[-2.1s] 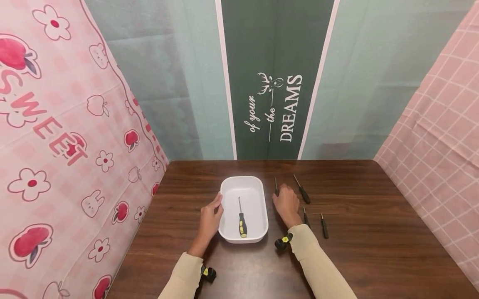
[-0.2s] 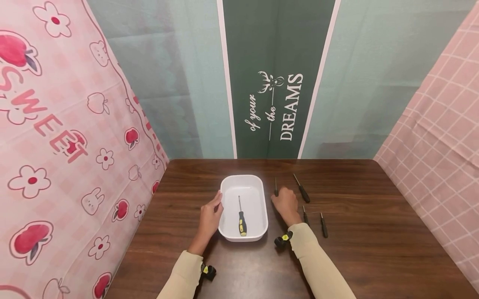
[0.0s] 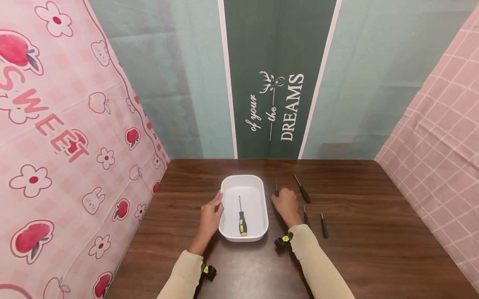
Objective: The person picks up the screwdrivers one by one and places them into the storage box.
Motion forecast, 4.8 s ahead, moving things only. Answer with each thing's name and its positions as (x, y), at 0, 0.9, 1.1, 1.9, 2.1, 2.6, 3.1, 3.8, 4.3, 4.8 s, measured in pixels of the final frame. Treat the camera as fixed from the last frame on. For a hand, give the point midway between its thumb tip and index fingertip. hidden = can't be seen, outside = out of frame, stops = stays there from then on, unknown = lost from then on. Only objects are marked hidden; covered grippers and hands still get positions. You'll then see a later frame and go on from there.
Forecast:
long black-handled screwdriver: (277, 190) (278, 191) (277, 192) (277, 192) (277, 192) (275, 193) (273, 194) (266, 200) (265, 200) (259, 204)
right hand: (282, 199) (283, 199) (283, 200) (284, 201) (283, 201) (281, 201) (279, 203) (272, 209) (270, 210) (266, 213)

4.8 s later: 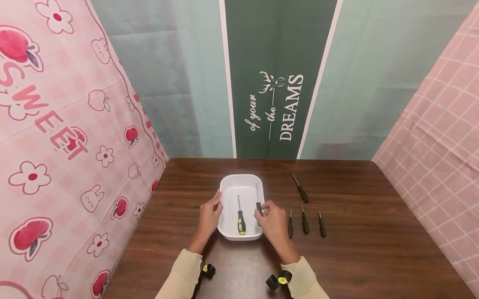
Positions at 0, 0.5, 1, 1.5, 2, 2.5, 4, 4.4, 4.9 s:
long black-handled screwdriver: (258, 203) (255, 204) (253, 204) (250, 204) (249, 205) (249, 206) (248, 209) stops
right hand: (264, 213) (261, 214) (259, 214) (255, 214) (255, 214) (254, 216) (254, 218) stops

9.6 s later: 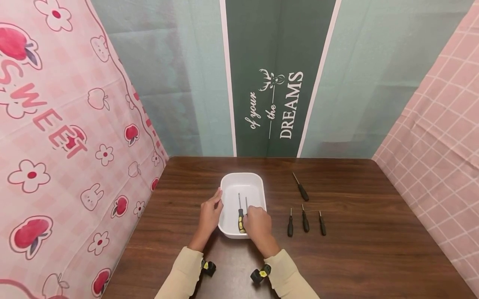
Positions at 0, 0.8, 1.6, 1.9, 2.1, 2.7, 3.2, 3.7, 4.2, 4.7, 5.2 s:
right hand: (252, 219) (250, 218) (248, 214) (251, 212) (252, 211) (261, 209) (265, 208) (270, 209) (277, 209) (285, 210) (293, 208)

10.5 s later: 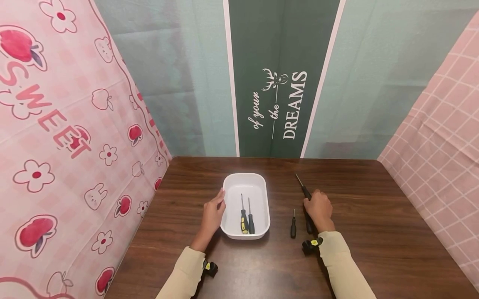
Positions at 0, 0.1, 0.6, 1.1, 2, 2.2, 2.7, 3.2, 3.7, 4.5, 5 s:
right hand: (318, 201) (318, 201) (316, 196) (315, 193) (312, 196) (312, 196) (312, 197) (311, 195) stops

